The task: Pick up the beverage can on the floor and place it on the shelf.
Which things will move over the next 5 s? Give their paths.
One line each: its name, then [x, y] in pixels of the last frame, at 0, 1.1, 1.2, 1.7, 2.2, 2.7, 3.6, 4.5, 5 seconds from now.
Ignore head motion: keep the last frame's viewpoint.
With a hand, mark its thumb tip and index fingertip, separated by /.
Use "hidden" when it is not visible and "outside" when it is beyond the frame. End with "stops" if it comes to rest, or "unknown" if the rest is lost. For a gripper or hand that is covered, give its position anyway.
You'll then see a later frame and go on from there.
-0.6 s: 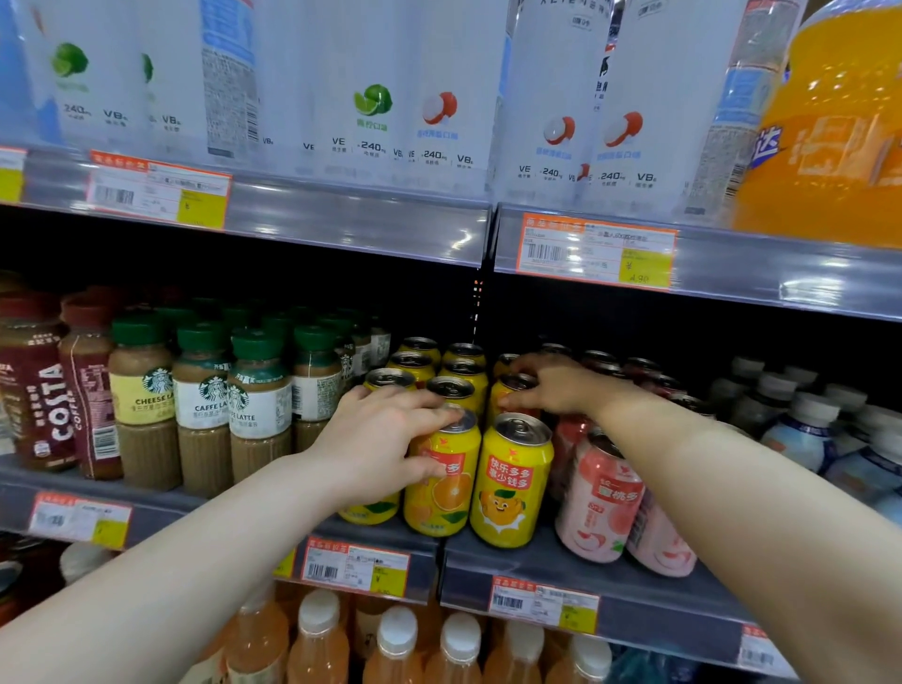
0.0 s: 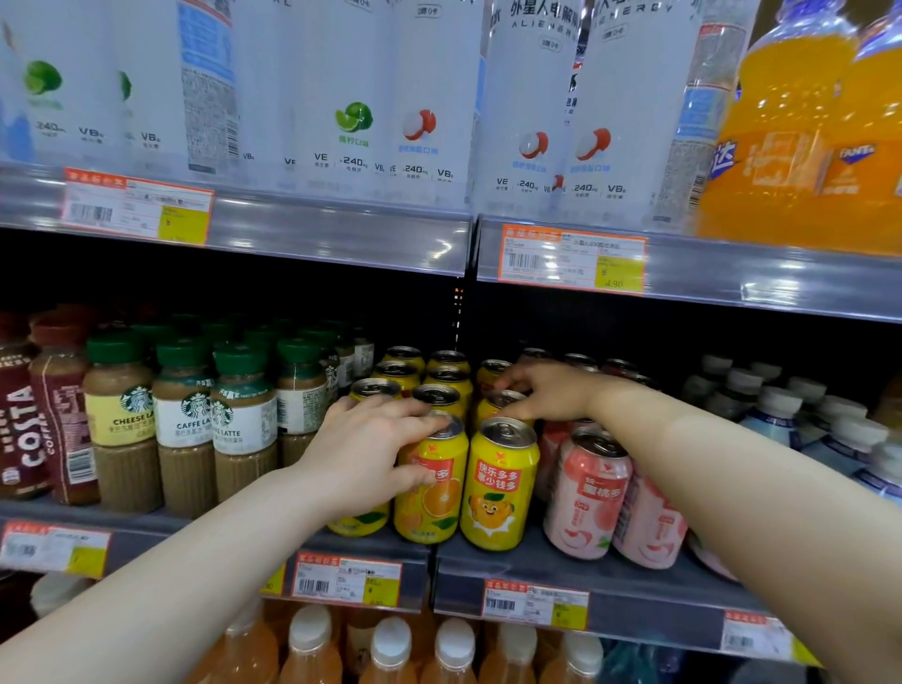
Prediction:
left hand: [440, 464]/[453, 400] [438, 467]/[452, 403] [439, 468]/[454, 403] [436, 467]/[453, 402] [431, 464]/[442, 378] [371, 484]/[375, 393] [429, 469]/[434, 384] [555, 477]/[545, 403] [617, 489]/[613, 428]
right hand: [491, 415]/[489, 384] [490, 386]/[492, 352] [488, 387]/[492, 353] [489, 390]/[493, 358] [477, 365]/[478, 352] [419, 470]/[410, 396] [478, 472]/[472, 404] [623, 471]/[623, 417] [642, 479]/[653, 433]

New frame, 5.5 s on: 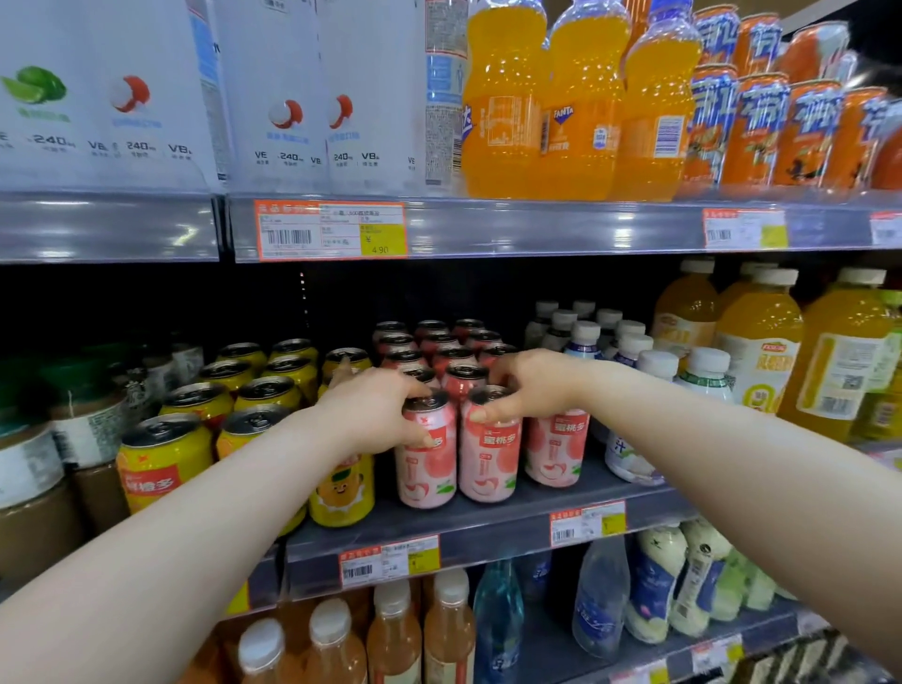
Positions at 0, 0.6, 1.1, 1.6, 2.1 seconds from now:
pink peach-drink can: [489, 446] [490, 445] [490, 445] [489, 448] [481, 472]
pink peach-drink can: [557, 437] [550, 437] [548, 439] [527, 443] [527, 443]
left hand: [437, 432]/[435, 382] [440, 436]/[440, 379] [440, 436]/[442, 380] [399, 449]/[400, 366] [236, 473]/[223, 381]
right hand: [467, 409]/[487, 380] [540, 422]/[540, 374] [533, 427]/[520, 367] [475, 435]/[465, 376] [326, 458]/[329, 393]

